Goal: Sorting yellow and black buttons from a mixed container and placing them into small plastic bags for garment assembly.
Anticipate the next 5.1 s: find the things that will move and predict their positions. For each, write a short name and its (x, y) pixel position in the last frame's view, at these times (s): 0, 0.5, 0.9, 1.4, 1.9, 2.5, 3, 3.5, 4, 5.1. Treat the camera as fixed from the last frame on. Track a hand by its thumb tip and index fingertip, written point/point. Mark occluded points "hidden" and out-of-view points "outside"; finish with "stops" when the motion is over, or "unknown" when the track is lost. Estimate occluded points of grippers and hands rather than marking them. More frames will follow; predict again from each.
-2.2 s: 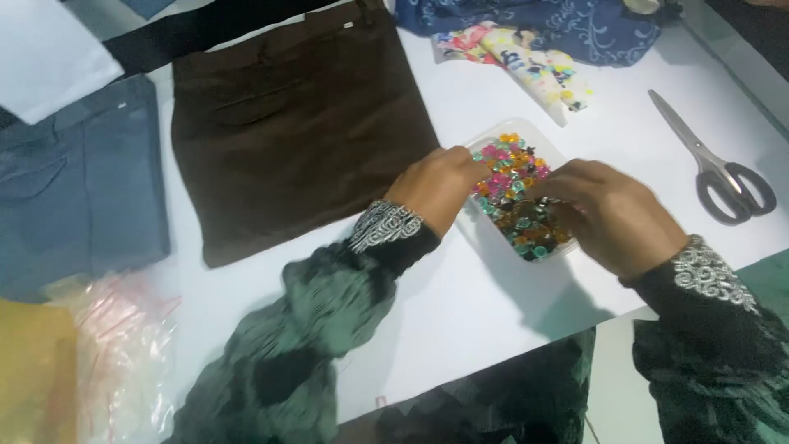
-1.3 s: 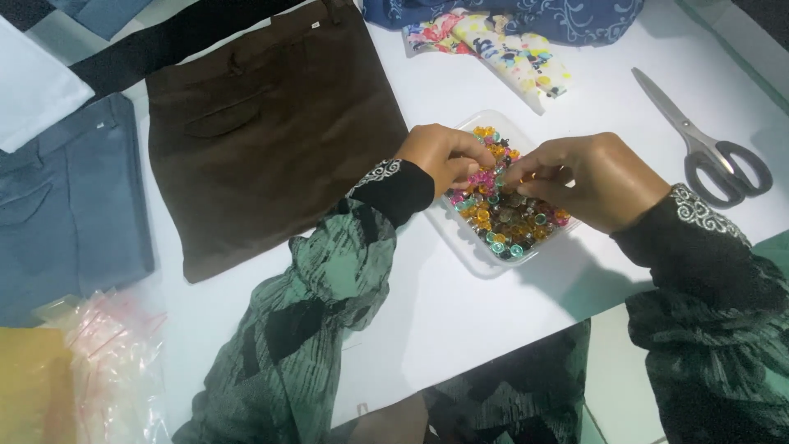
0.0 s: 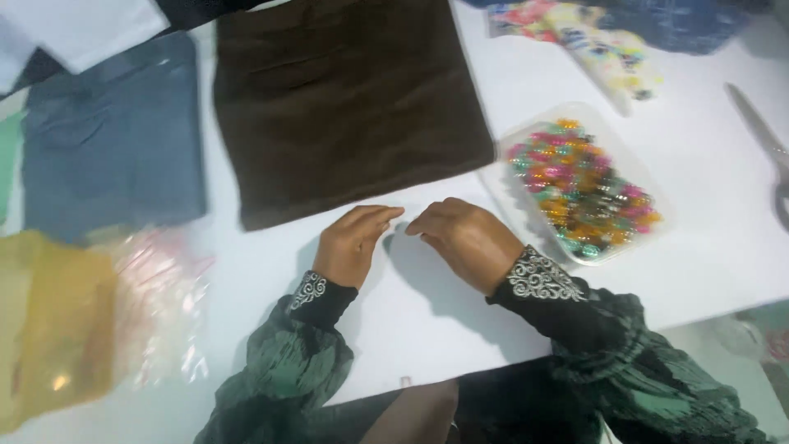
bunch of yellow buttons: (450, 205) (371, 234) stops
left hand: (383, 225)/(399, 209) (367, 260)/(361, 206) (372, 250)/(364, 209) (580, 238)/(587, 233) (573, 211)/(581, 211) (598, 230)/(578, 234) (592, 197)/(603, 186) (573, 191)/(583, 173) (353, 223)/(361, 211) (325, 216)/(343, 196)
right hand: (423, 232)/(411, 229) (385, 234)/(368, 221) (394, 233)/(379, 219) (606, 233)/(608, 224) (609, 215)/(594, 209) (632, 231)/(622, 226) (612, 224)/(603, 205) (608, 202)/(592, 184) (397, 229)/(386, 225) (380, 219)/(365, 208)

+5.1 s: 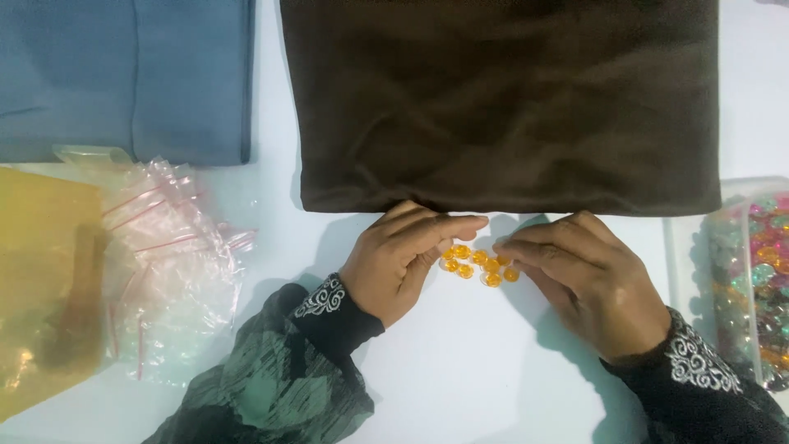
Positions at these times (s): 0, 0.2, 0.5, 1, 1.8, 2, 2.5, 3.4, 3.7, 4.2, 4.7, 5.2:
bunch of yellow buttons: (480, 264) (480, 264) (480, 264) (480, 264) (480, 264) (480, 264) (480, 264) (474, 269) (471, 268) (464, 266) (457, 263) (457, 263)
left hand: (436, 238)/(477, 221) (443, 240)/(481, 221) (474, 259)/(502, 239) (739, 410)/(768, 393) (764, 353)/(780, 343) outside (572, 310)/(580, 286) (451, 315)/(463, 238) (451, 304)/(464, 236) stops
right hand: (516, 266)/(502, 246) (520, 265)/(506, 245) (538, 266)/(527, 261) outside outside outside (628, 344)/(631, 339) (514, 272)/(500, 263) (521, 268)/(507, 247) (492, 278)/(472, 264) (501, 300)/(488, 288) (482, 286)/(478, 256)

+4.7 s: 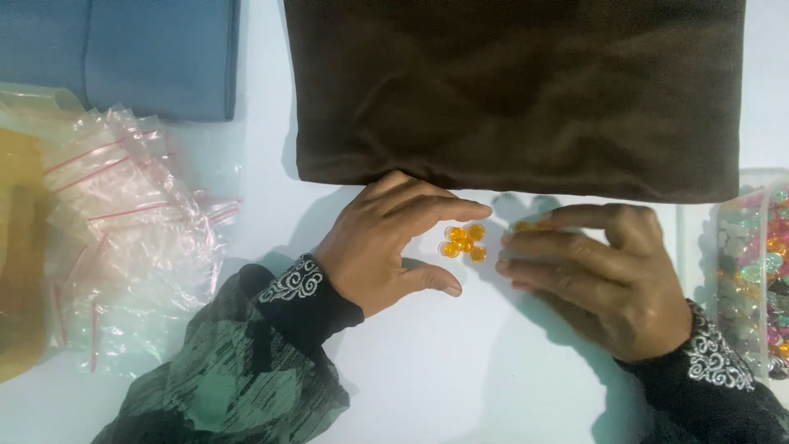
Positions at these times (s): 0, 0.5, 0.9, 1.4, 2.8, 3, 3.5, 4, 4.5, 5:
bunch of yellow buttons: (469, 242) (469, 242) (462, 243) (452, 252) outside outside outside (583, 315) (517, 249) (517, 249)
left hand: (461, 290)/(481, 214) (460, 289)/(482, 211) (457, 291)/(478, 189) (469, 272)/(478, 188) (436, 264)/(482, 216) (454, 263)/(473, 212) (496, 259)/(520, 222) (510, 259)/(536, 246) (511, 239)/(530, 219) (341, 365)/(258, 346)
right hand: (519, 283)/(505, 270) (499, 268)/(495, 235) (460, 266)/(469, 223) (454, 262)/(453, 233) (562, 286)/(545, 287) outside outside (560, 253)/(545, 242) (560, 245)/(537, 224) (534, 258)/(528, 244)

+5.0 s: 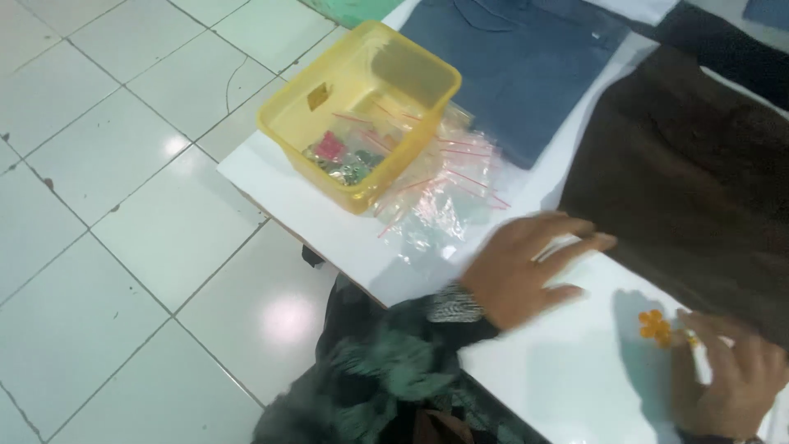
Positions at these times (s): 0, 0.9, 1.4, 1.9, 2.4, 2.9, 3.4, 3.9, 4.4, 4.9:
small clear zip bag: hidden (459, 200) (502, 179) (609, 242) (690, 273) (664, 286) (643, 279) (641, 280) (633, 284) (625, 264)
left hand: (586, 291)/(603, 241) (430, 240)/(413, 173) (438, 241)/(418, 179) (603, 240)/(599, 246) (671, 267)/(662, 263) (659, 285)/(654, 278) (668, 295)/(655, 269) (667, 292)/(657, 268) (655, 272)/(646, 275) (658, 286)/(640, 269)
right hand: (680, 329)/(682, 316) (457, 196)/(467, 174) (509, 194)/(508, 189) (609, 265)/(608, 258) (713, 287)/(763, 270) (652, 302)/(676, 290) (630, 309)/(649, 282) (647, 293)/(652, 282) (627, 295)/(636, 290) (719, 293)/(721, 283)

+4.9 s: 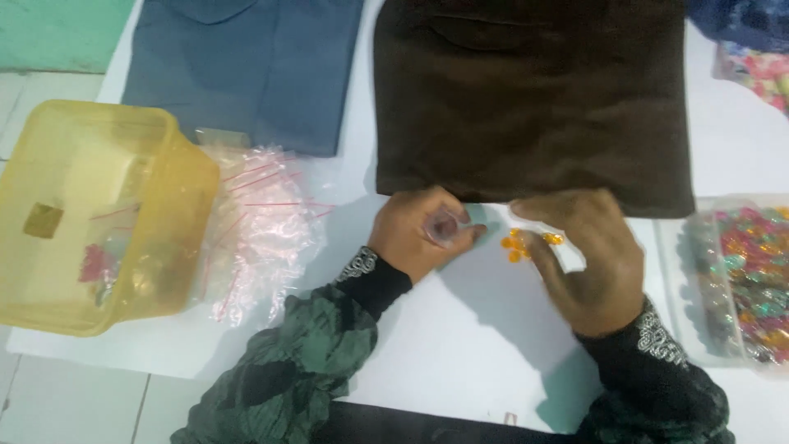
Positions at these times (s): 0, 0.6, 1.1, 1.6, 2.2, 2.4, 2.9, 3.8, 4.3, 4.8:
small clear zip bag: (444, 227) (508, 235) (487, 242) (482, 241) (471, 224) (471, 225) (473, 228) (465, 224) (476, 233) (472, 234)
left hand: (483, 233)/(459, 225) (548, 242)/(526, 236) (530, 255)/(506, 245) (507, 248)/(468, 242) (510, 234)/(496, 224) (512, 233)/(494, 224) (509, 236)/(491, 231) (507, 230)/(492, 220) (516, 245)/(495, 237) (511, 249)/(480, 238)
right hand: (522, 226)/(518, 215) (539, 255)/(531, 251) (557, 249)/(553, 236) (488, 240)/(478, 230) (527, 253)/(511, 246) (529, 250)/(518, 246) (497, 224)/(483, 221) (504, 258)/(496, 255) (538, 247)/(535, 230) (463, 244)/(458, 230)

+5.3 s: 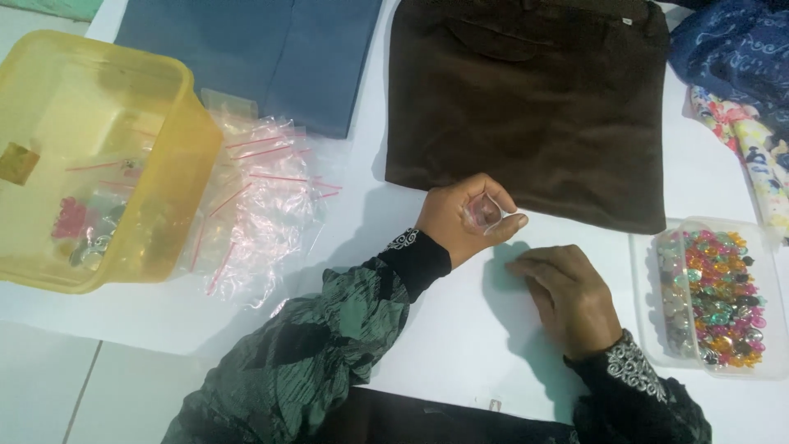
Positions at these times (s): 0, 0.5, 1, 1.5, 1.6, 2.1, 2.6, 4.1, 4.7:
bunch of yellow buttons: (564, 224) (571, 219) (577, 215) (551, 182) (552, 177) (555, 177) (531, 197) (487, 266) outside
small clear zip bag: (485, 215) (489, 222) (522, 209) (526, 192) (522, 189) (528, 188) (501, 213) (527, 213) (73, 132)
left hand: (524, 223)/(507, 212) (523, 249)/(514, 212) (522, 217)/(520, 220) (526, 230)/(517, 211) (524, 220)/(515, 201) (519, 204)/(521, 189) (517, 200)/(512, 195) (516, 222)/(526, 194) (68, 141)/outside
right hand: (530, 267)/(517, 266) (483, 258)/(499, 206) (557, 207)/(586, 164) (558, 188)/(547, 190) (545, 199)/(539, 194) (544, 194)/(540, 202) (516, 211)/(517, 210) (508, 172)/(515, 172) (84, 91)/(101, 94)

